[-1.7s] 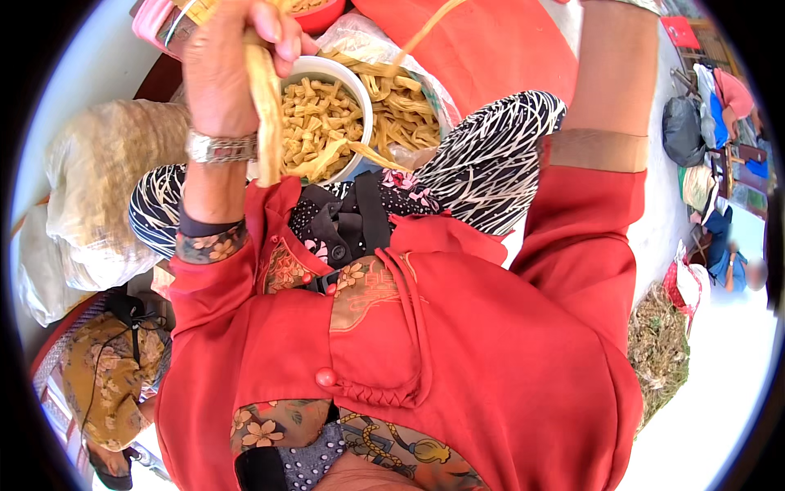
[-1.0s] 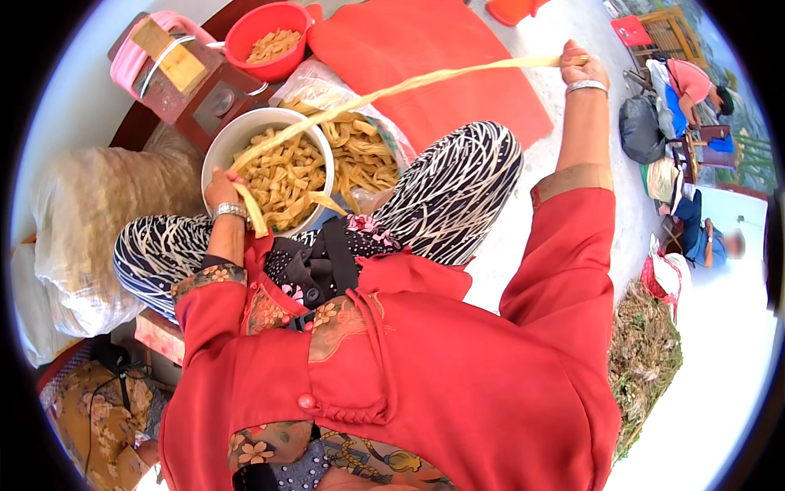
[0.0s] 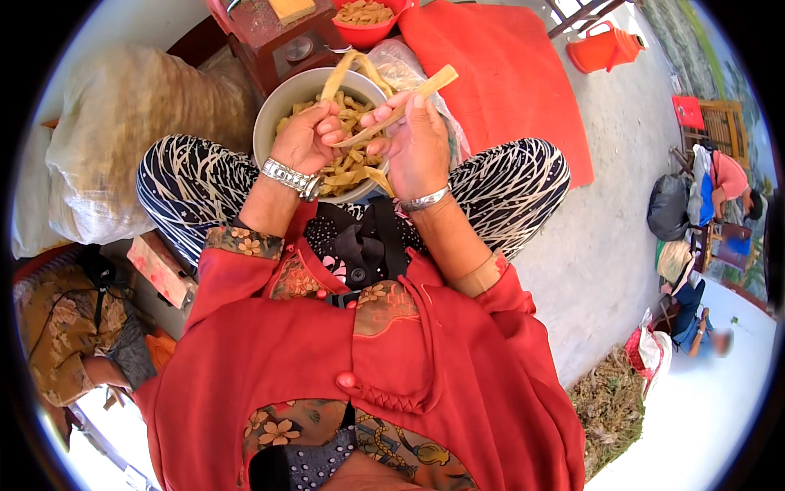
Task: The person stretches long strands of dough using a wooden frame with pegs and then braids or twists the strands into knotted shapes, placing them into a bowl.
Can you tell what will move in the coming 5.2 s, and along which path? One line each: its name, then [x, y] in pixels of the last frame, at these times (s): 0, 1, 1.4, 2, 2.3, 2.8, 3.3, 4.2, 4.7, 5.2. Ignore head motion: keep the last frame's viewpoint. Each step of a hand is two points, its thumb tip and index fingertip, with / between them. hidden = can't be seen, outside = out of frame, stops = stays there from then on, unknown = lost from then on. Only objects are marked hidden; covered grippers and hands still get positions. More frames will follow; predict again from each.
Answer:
long yellow dough strand: [386, 117] [332, 101] [357, 96] [347, 98] [323, 116] [335, 93] [299, 100] outside [324, 143] [325, 76]
left hand: [328, 100]/[335, 109] [331, 87]/[342, 69] [339, 105]/[364, 55] [307, 68]/[358, 79] [283, 68]/[346, 82] [273, 67]/[318, 77] [263, 78]/[269, 85] outside/[273, 7] [325, 104]/[348, 121] [310, 99]/[304, 112]
right hand: [416, 98]/[390, 105] [353, 80]/[350, 97] [378, 61]/[364, 98] [375, 57]/[362, 58] [378, 72]/[363, 91] [386, 106]/[391, 110] [325, 109]/[343, 125] [378, 4]/[385, 12] [294, 192]/[304, 201] [335, 83]/[335, 111]

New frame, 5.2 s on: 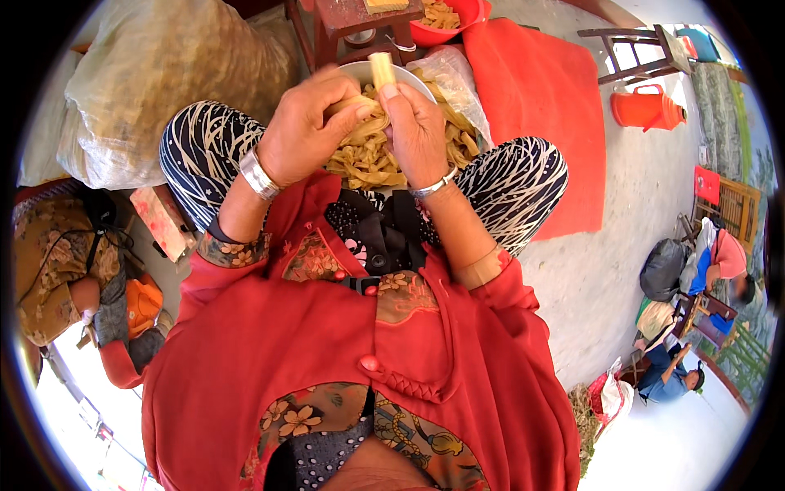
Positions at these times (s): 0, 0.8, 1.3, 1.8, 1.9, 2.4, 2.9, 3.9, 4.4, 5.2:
long yellow dough strand: [381, 81] [371, 132] [366, 142] [377, 126] [380, 129] [360, 128] outside [358, 152] [348, 106] [365, 147]
left hand: [364, 104]/[354, 114] [369, 138]/[385, 95] [346, 103]/[391, 113] [322, 80]/[372, 98] [345, 91]/[372, 110] [349, 103]/[353, 108] outside [367, 106]/[387, 126] [337, 127]/[338, 120] [363, 147]/[379, 105]
right hand: [389, 90]/[381, 116] [397, 106]/[379, 125] [393, 109]/[391, 97] [414, 139]/[424, 142] [412, 140]/[420, 143] [374, 144]/[380, 146] [425, 8]/[437, 23] [322, 189]/[329, 193] [361, 114]/[356, 130] [381, 126]/[372, 137]

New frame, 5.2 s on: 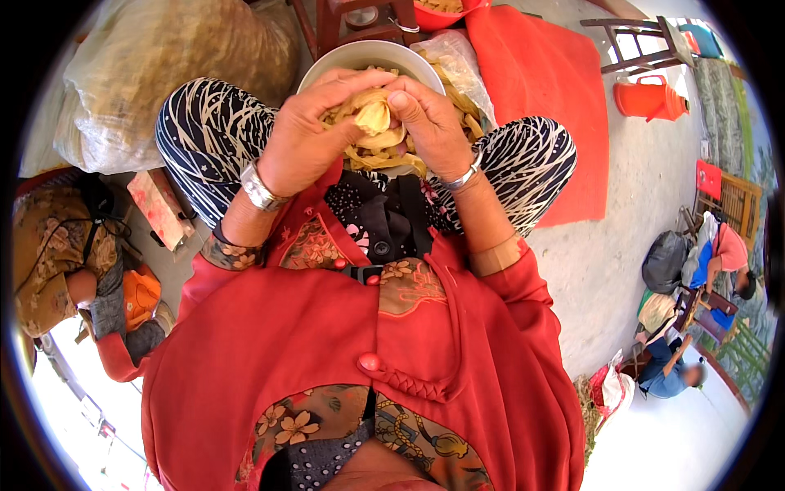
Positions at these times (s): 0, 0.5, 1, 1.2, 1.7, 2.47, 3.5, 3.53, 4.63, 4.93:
long yellow dough strand: [373, 117] [364, 123] [360, 117] [351, 113] [374, 100] outside [339, 115] [351, 103] [355, 96] [347, 93]
left hand: [371, 115]/[389, 74] [343, 77]/[392, 92] [330, 70]/[377, 94] [334, 71]/[379, 93] [338, 61]/[364, 82] outside [350, 85]/[367, 95] [348, 87]/[360, 96] [344, 87]/[376, 50] [364, 100]/[370, 52]
right hand: [390, 95]/[380, 109] [399, 93]/[394, 103] [410, 124]/[415, 134] [389, 123]/[391, 140] [410, 121]/[408, 127] outside [353, 139]/[343, 156] [363, 129]/[350, 147] [376, 74]/[370, 88] [377, 83]/[369, 101]

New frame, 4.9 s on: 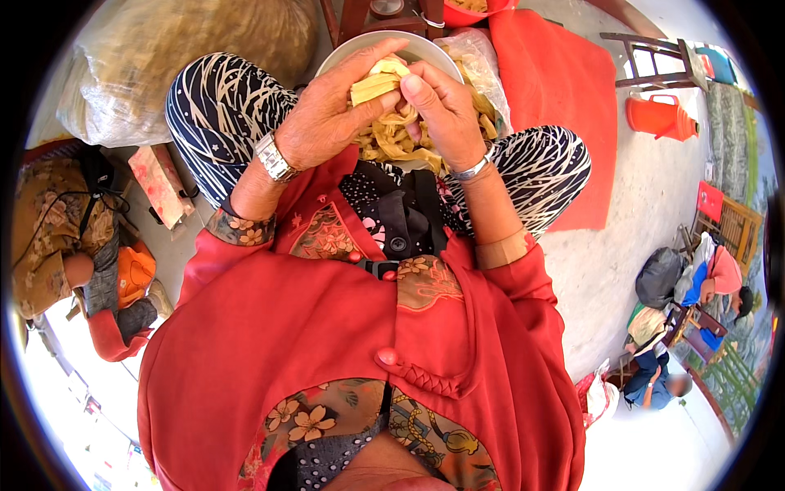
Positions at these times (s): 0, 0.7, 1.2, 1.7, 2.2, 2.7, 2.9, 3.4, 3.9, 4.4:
long yellow dough strand: [378, 83] [380, 109] [397, 89] [368, 86] [406, 5] [464, 25] [456, 34] [356, 114] [368, 120] [361, 105]
yellow dough knot: hidden hidden hidden hidden hidden outside [362, 5] hidden hidden hidden
left hand: [396, 94]/[406, 44] [357, 58]/[402, 84] [358, 49]/[385, 76] [380, 82]/[386, 81] outside outside [379, 18]/[363, 15] [356, 80]/[368, 94] [360, 97]/[350, 118] [355, 90]/[358, 85]
right hand: [410, 77]/[397, 94] [408, 91]/[407, 104] [431, 111]/[441, 115] [381, 108]/[382, 106] [448, 28]/[455, 41] outside [466, 16]/[462, 24] [360, 132]/[354, 143] [388, 71]/[382, 91] [379, 88]/[377, 111]

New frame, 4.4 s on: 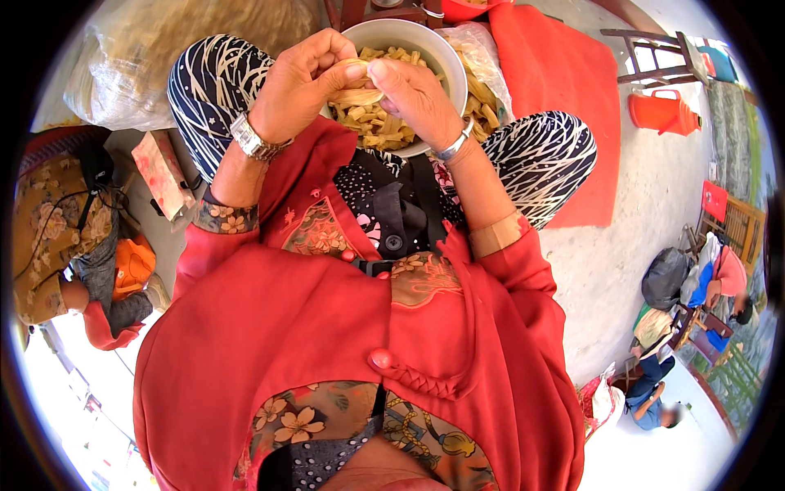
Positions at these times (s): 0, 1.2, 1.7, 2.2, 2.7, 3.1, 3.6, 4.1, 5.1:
long yellow dough strand: [358, 83] [377, 85] [379, 69] [370, 79] outside outside outside [393, 71] [389, 102]
left hand: [352, 69]/[356, 64] [362, 41]/[401, 60] [325, 15]/[376, 32] [359, 55]/[363, 67] outside outside [380, 65]/[371, 64] [365, 76]/[378, 82] [371, 92]/[401, 65]
right hand: [376, 63]/[375, 90] [417, 59]/[405, 63] [421, 99]/[433, 105] [386, 91]/[382, 99] [436, 9]/[444, 27] outside [456, 1]/[444, 17] [404, 82]/[386, 93] [413, 80]/[399, 85]

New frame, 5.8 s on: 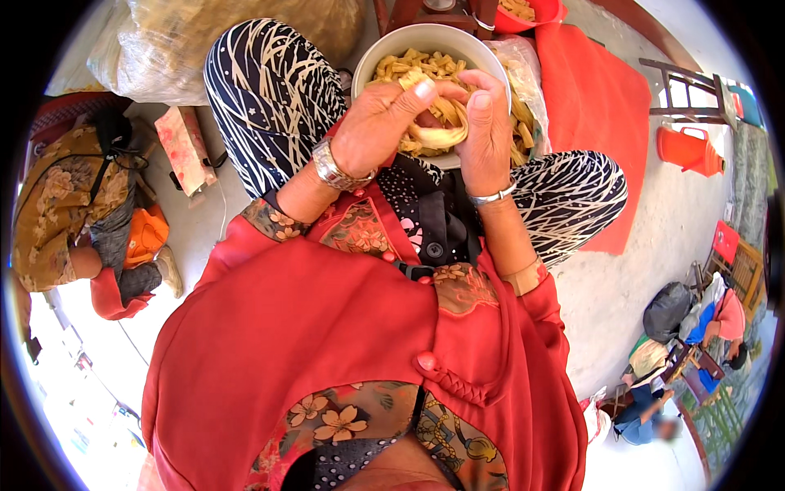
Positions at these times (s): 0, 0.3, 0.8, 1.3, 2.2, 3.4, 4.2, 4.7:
long yellow dough strand: [437, 123] [434, 116] [422, 112] [452, 93] outside [437, 104] [439, 83] [434, 89]
left hand: [431, 87]/[454, 100] [417, 69]/[464, 100] [394, 62]/[442, 87] [398, 34]/[442, 64] outside [446, 78]/[462, 103] [435, 92]/[441, 79] [430, 71]/[440, 59]
right hand: [485, 92]/[466, 78] [494, 101]/[460, 96] [464, 133]/[470, 147] [491, 138]/[498, 143] [511, 24]/[523, 44] [376, 158]/[383, 154] [450, 71]/[436, 105] [462, 91]/[441, 98]

